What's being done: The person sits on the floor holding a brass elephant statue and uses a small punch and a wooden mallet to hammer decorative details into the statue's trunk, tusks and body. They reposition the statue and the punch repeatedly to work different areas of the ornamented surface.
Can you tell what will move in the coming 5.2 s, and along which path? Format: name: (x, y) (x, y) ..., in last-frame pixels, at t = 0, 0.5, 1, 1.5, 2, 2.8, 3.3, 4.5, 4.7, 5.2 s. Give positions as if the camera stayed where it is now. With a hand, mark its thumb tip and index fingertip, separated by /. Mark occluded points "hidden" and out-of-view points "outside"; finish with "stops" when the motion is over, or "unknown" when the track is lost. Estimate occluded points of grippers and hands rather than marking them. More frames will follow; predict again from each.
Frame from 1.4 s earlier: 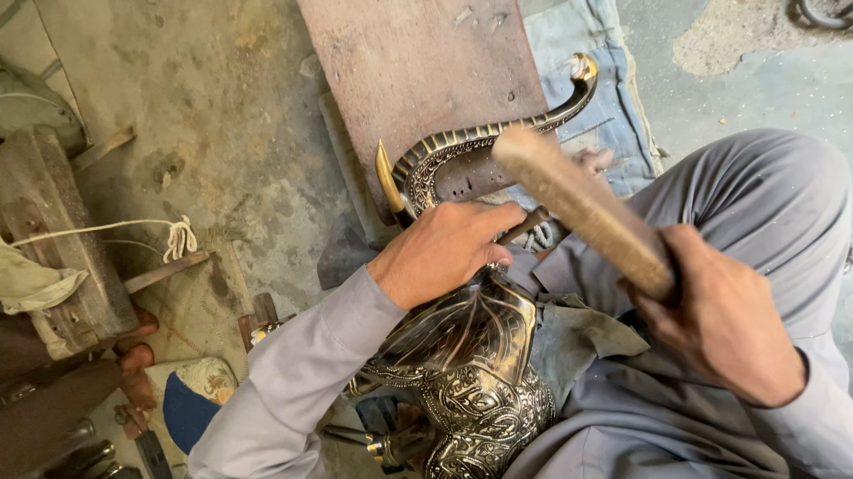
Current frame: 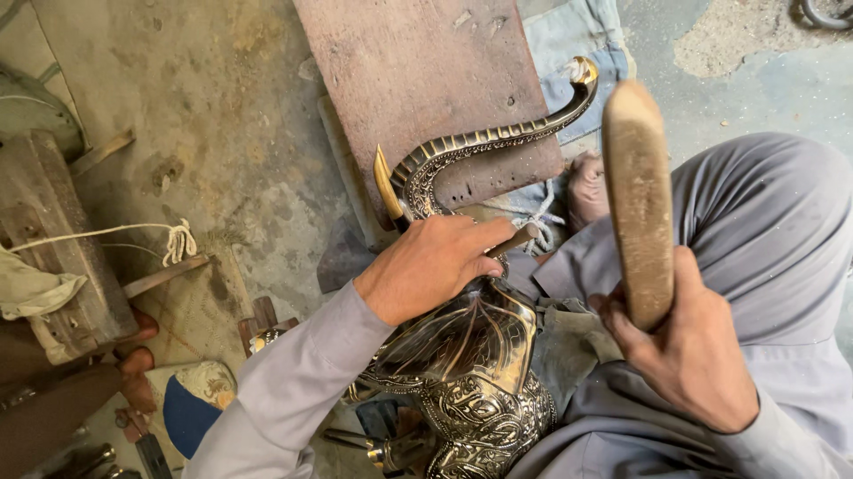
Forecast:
wooden mallet stick: (638, 213) (598, 234) (569, 249) (587, 247) (684, 204) (506, 114) (546, 153) (486, 108) (497, 110) (508, 139)
small metal punch: (512, 242) (511, 249) (508, 252) (510, 254) (378, 188) (426, 190) (457, 202) (426, 203) (423, 213) (424, 218)
left hand: (502, 271)/(510, 232) (498, 274)/(505, 242) (496, 276)/(501, 244) (487, 281)/(500, 249) (416, 200)/(391, 181) (451, 205)/(422, 182) (463, 231)/(449, 195) (459, 221)/(442, 213) (453, 226)/(438, 222) (451, 227)/(435, 225)
right hand: (609, 299)/(650, 270) (603, 313)/(639, 276) (609, 327)/(641, 286) (611, 325)/(647, 287) (654, 300)/(695, 272) (621, 142)/(605, 98) (609, 186)/(609, 140) (529, 97)/(525, 70) (531, 105)/(517, 74) (545, 122)/(543, 104)

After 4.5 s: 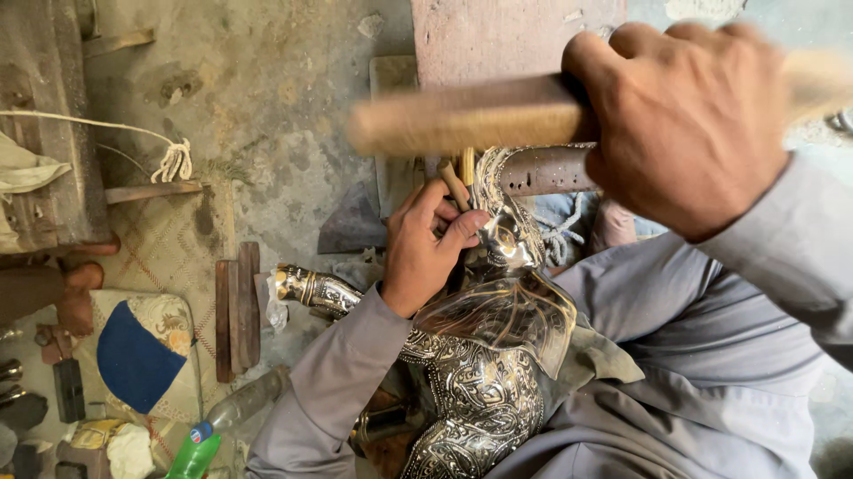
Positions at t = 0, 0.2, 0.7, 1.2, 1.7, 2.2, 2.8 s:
wooden mallet stick: (560, 109) (570, 113) (574, 144) (652, 157) (623, 209) (623, 216) (649, 161)
small metal punch: (456, 188) (450, 197) (449, 203) (495, 197) (484, 201) stops
left hand: (484, 214)/(467, 203) (478, 217)/(461, 210) (474, 218)/(457, 212) (501, 232)/(493, 190) (487, 235)/(469, 202) (483, 231)/(472, 198) (479, 229)/(467, 201)
right hand: (603, 110)/(611, 82) (604, 118)/(604, 84) (614, 137)/(620, 119) (676, 237)/(711, 171) (654, 236)/(667, 177) (654, 242)/(646, 195) (650, 262)/(665, 198)

